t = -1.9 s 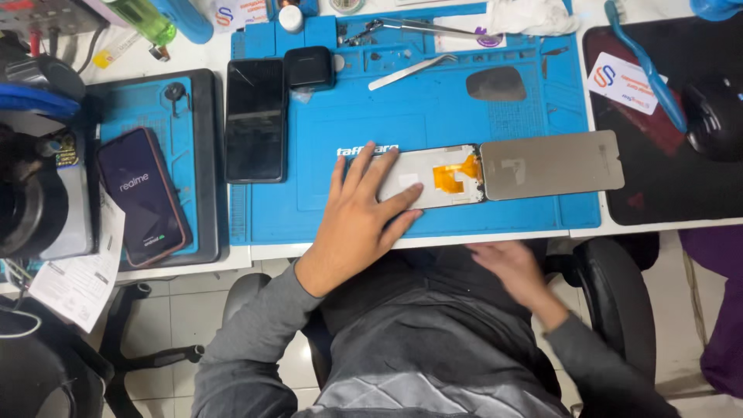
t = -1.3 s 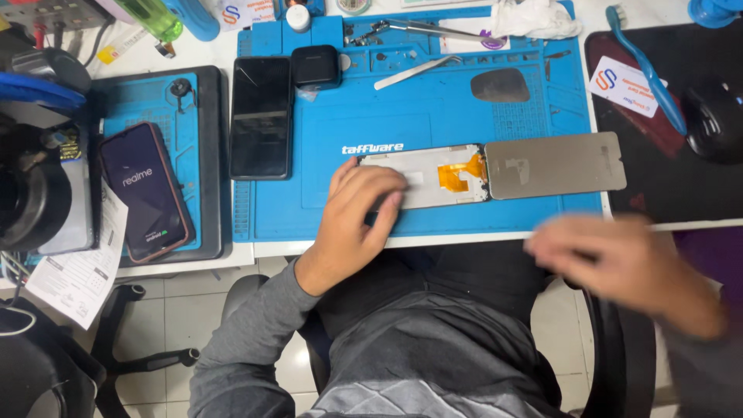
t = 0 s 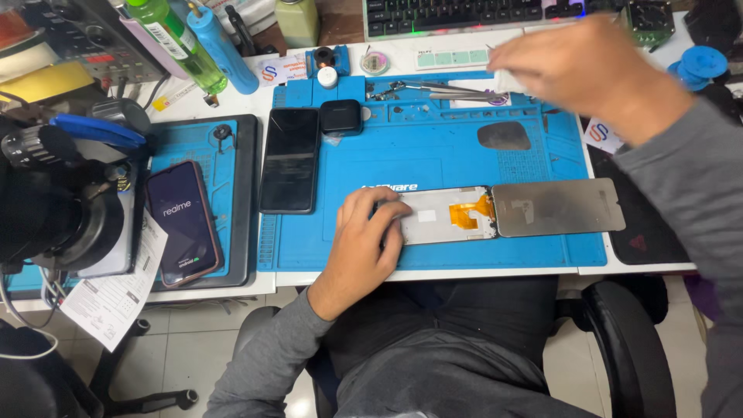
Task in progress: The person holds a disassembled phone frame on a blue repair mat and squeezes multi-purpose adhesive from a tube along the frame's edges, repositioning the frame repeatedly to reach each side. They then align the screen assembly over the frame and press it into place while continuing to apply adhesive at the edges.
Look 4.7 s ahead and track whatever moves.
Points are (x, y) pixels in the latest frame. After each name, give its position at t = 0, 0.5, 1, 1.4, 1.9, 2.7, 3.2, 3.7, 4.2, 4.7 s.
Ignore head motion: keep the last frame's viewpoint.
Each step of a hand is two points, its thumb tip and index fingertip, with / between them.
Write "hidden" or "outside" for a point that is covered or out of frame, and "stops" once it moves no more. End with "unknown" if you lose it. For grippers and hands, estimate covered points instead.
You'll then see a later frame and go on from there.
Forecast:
phone frame with orange flex cable: (439, 215) (425, 212) (421, 215) (433, 216) stops
black adhesive tube: hidden hidden hidden (480, 308) (472, 233) (486, 235) (483, 236) (492, 229) (481, 233) (481, 238)
small white tube cap with pin: hidden hidden hidden (414, 261) (391, 223) (417, 234) (385, 218) (357, 204) (330, 191) (330, 191)
left hand: (395, 228)/(405, 211) (360, 217)/(373, 202) (356, 217)/(362, 201) (414, 278)/(417, 246) (394, 235)/(387, 227) (412, 247)/(418, 218) (398, 207)/(390, 226) (377, 202)/(374, 166) (410, 237)/(409, 224) (405, 229)/(402, 223)

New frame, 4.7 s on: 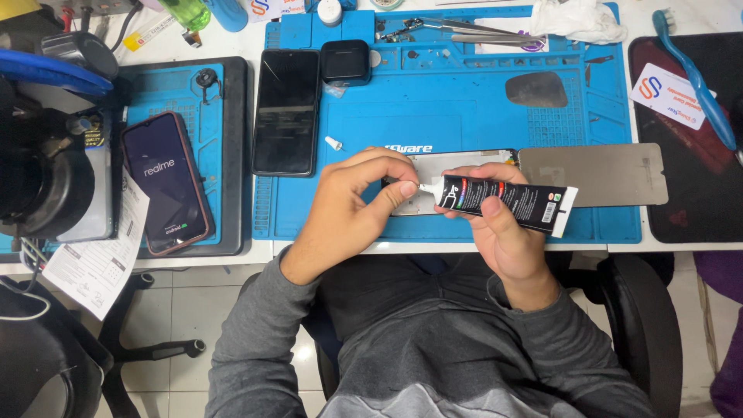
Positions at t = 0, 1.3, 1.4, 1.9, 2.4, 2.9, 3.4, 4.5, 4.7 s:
phone frame with orange flex cable: (448, 176) (448, 177) (452, 180) (458, 189) (463, 188) (476, 177) (477, 175) (470, 176) (470, 170)
screen panel with gray metal back: (593, 175) (593, 175) (592, 176) (585, 180) (578, 166) (585, 153) stops
black adhesive tube: (502, 201) (692, 208) (705, 208) (655, 175) (647, 151) (663, 133) (669, 126) (543, 217) (509, 238)
left hand: (414, 187)/(411, 181) (393, 219)/(400, 137) (396, 222)/(403, 142) (401, 236)/(406, 159) (410, 235)/(410, 162) (429, 232)/(416, 161) (431, 235)/(416, 167) (425, 245)/(420, 165) (411, 238)/(410, 173)
right hand: (491, 201)/(476, 175) (686, 214)/(670, 199) (647, 210)/(666, 169) (602, 218)/(614, 141) (605, 195)/(603, 121) (614, 179)/(612, 105) (616, 168)/(618, 94) (494, 229)/(486, 192) (461, 246)/(460, 201)

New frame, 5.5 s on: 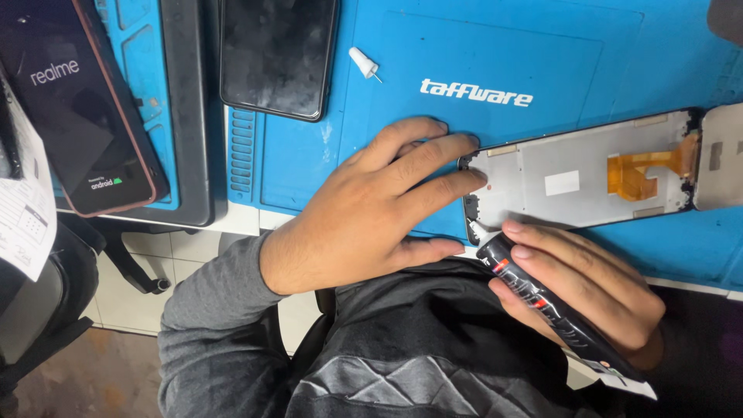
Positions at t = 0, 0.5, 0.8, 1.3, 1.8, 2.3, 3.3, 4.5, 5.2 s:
phone frame with orange flex cable: (580, 179) (573, 169) (574, 170) (578, 172) (579, 174) (579, 175) (581, 177) hidden (581, 219)
black adhesive tube: (557, 313) (554, 306) (553, 308) (556, 311) (556, 312) (559, 316) (566, 321) (584, 328) (621, 289)
right hand: (494, 282)/(521, 245) (496, 282)/(515, 236) (497, 276)/(513, 236) (501, 275)/(516, 236) (501, 274)/(516, 237) (505, 277)/(519, 243) (507, 288)/(520, 251) (521, 304)/(528, 257) (538, 290)/(525, 244)

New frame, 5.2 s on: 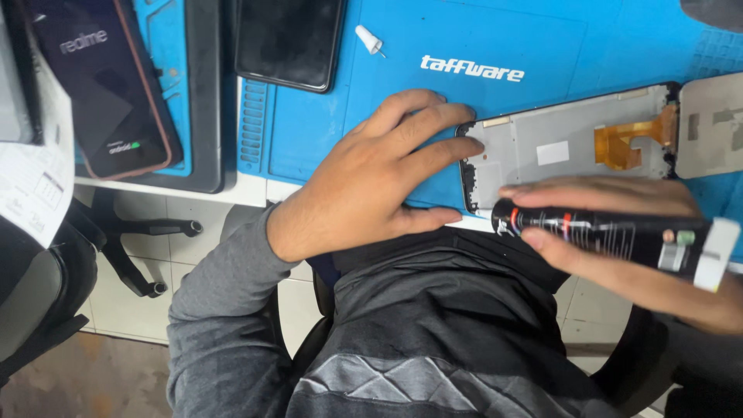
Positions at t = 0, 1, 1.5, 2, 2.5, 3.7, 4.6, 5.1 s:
phone frame with orange flex cable: (568, 150) (594, 222) (573, 194) (566, 157) (568, 138) (551, 169) stops
black adhesive tube: (609, 238) (537, 373) (351, 267) (243, 249) (222, 235) (232, 236) (249, 243) (317, 250)
left hand: (452, 222)/(477, 151) (455, 326)/(464, 276) (302, 237)/(310, 172) (200, 201)/(239, 159) (184, 203)/(215, 169) (189, 193)/(234, 169) (214, 186)/(268, 144) (284, 188)/(317, 130)
right hand: (531, 245)/(518, 204) (488, 337)/(520, 352) (518, 287)/(517, 220) (504, 260)/(482, 192) (505, 260)/(481, 193) (516, 304)/(538, 258) outside (741, 48)/(673, 44)

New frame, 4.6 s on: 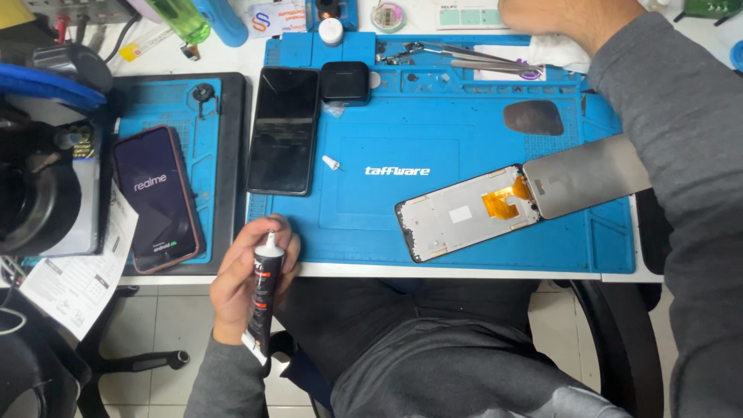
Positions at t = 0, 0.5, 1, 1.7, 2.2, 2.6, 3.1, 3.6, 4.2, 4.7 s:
phone frame with orange flex cable: (469, 212) (469, 212) (469, 212) (483, 188) stops
black adhesive tube: (264, 296) (316, 289) (552, 207) (515, 204) (520, 215) (515, 213) (515, 213) (514, 208) (519, 213) (520, 212)
left hand: (241, 252)/(277, 223) (292, 240)/(311, 207) (460, 213)/(421, 183) (438, 256)/(427, 184) (433, 255)/(426, 190) stops
right hand: (527, 19)/(527, 30) (530, 132)/(495, 134) (505, 217)/(507, 157) (489, 241)/(469, 225) (492, 253)/(475, 233) (490, 247)/(473, 231) (493, 245)/(474, 227) (495, 239)/(476, 218) (497, 246)/(478, 230) (499, 242)/(481, 225)

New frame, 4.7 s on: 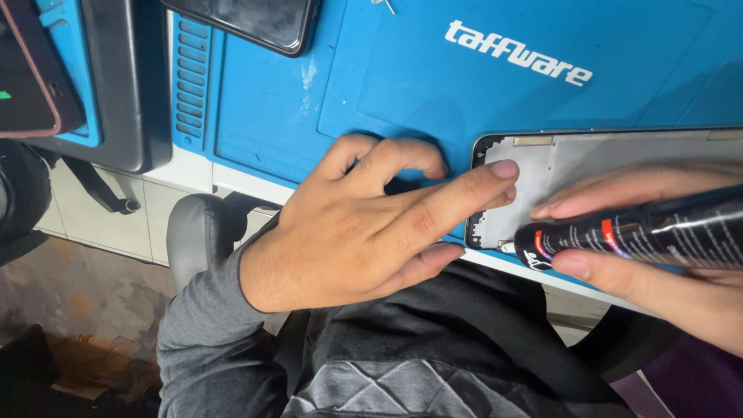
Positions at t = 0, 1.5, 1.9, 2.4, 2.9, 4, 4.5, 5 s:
phone frame with orange flex cable: (604, 183) (610, 189) (611, 188) (618, 188) (616, 188) (616, 192) (613, 194) (609, 193)
black adhesive tube: (641, 235) (655, 244) (657, 244) (671, 244) (663, 240) (700, 242) (705, 247) (726, 249)
left hand: (449, 256)/(502, 178) (449, 251)/(496, 166) (453, 251)/(495, 164) (451, 248)/(499, 162) (451, 248)/(498, 163) (462, 251)/(503, 154) (462, 253)/(498, 160) (463, 251)/(497, 156)
right hand: (570, 260)/(557, 218) (580, 266)/(578, 216) (587, 264)/(583, 217) (596, 265)/(597, 221) (589, 266)/(579, 222) (608, 259)/(601, 225) (613, 258)/(608, 225) (638, 260)/(630, 224)

